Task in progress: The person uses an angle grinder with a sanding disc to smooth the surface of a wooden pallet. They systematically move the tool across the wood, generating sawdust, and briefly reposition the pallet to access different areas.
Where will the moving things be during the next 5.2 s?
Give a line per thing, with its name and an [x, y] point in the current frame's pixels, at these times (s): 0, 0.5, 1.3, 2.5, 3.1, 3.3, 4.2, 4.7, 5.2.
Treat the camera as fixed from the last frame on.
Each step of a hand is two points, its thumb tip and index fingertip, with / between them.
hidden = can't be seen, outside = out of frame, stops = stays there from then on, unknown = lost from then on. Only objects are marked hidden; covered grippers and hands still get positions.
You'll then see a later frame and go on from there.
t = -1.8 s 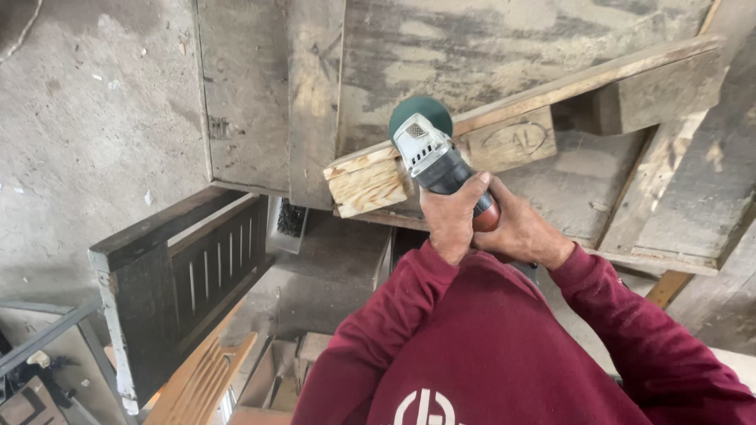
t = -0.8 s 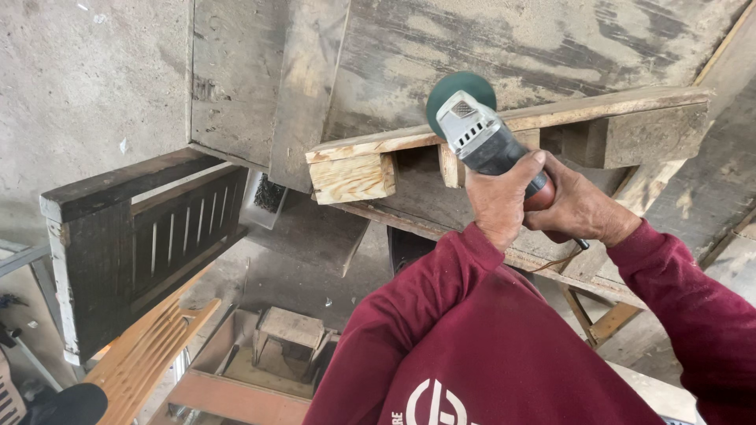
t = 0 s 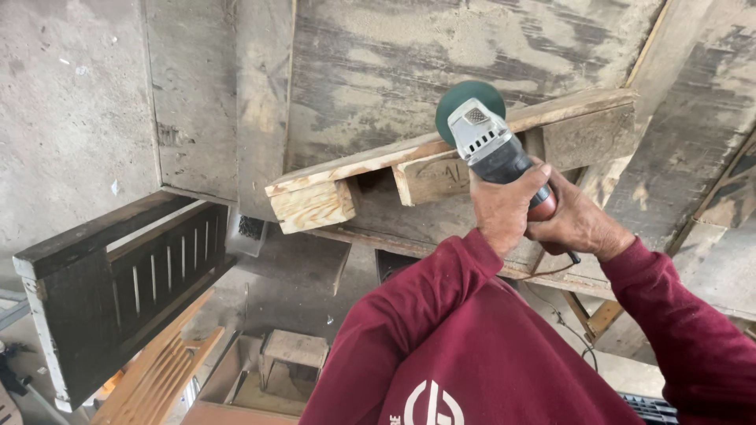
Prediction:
left hand: [544, 166]/[527, 155] [596, 170]/[579, 160] [715, 165]/[684, 154] [510, 263]/[505, 255] [515, 261]/[508, 253] [514, 260]/[509, 250] [509, 260]/[506, 252] [501, 251]/[494, 242] [500, 249]/[494, 240]
right hand: [519, 227]/[521, 147] [562, 229]/[564, 168] [647, 218]/[663, 165] [477, 316]/[496, 263] [488, 300]/[504, 251] [491, 304]/[513, 254] [485, 297]/[509, 253] [480, 297]/[499, 240] [476, 297]/[499, 243]

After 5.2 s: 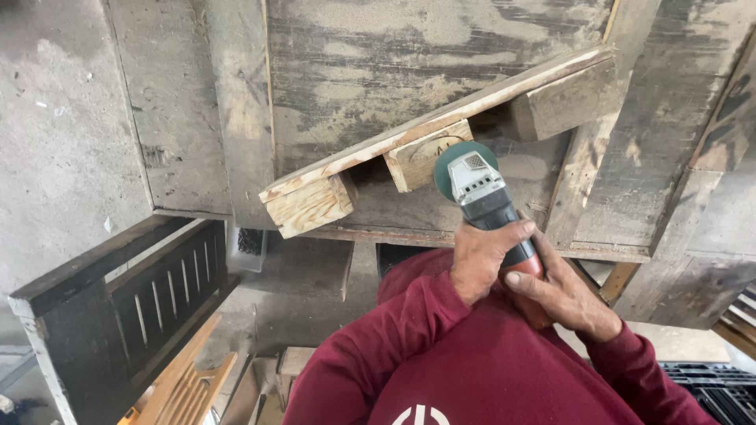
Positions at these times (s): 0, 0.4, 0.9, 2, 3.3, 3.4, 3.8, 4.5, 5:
left hand: [528, 217]/[519, 210] [535, 214]/[525, 206] [538, 215]/[529, 211] [503, 221]/[494, 216] [538, 222]/[531, 218] [540, 225]/[531, 222] [545, 234]/[538, 227] [495, 260]/[487, 251] [554, 252]/[545, 243]
right hand: [511, 273]/[523, 216] [518, 267]/[528, 214] [520, 265]/[523, 218] [495, 270]/[502, 220] [519, 273]/[526, 221] [520, 276]/[522, 225] [522, 280]/[528, 232] [478, 310]/[485, 243] [532, 297]/[543, 231]

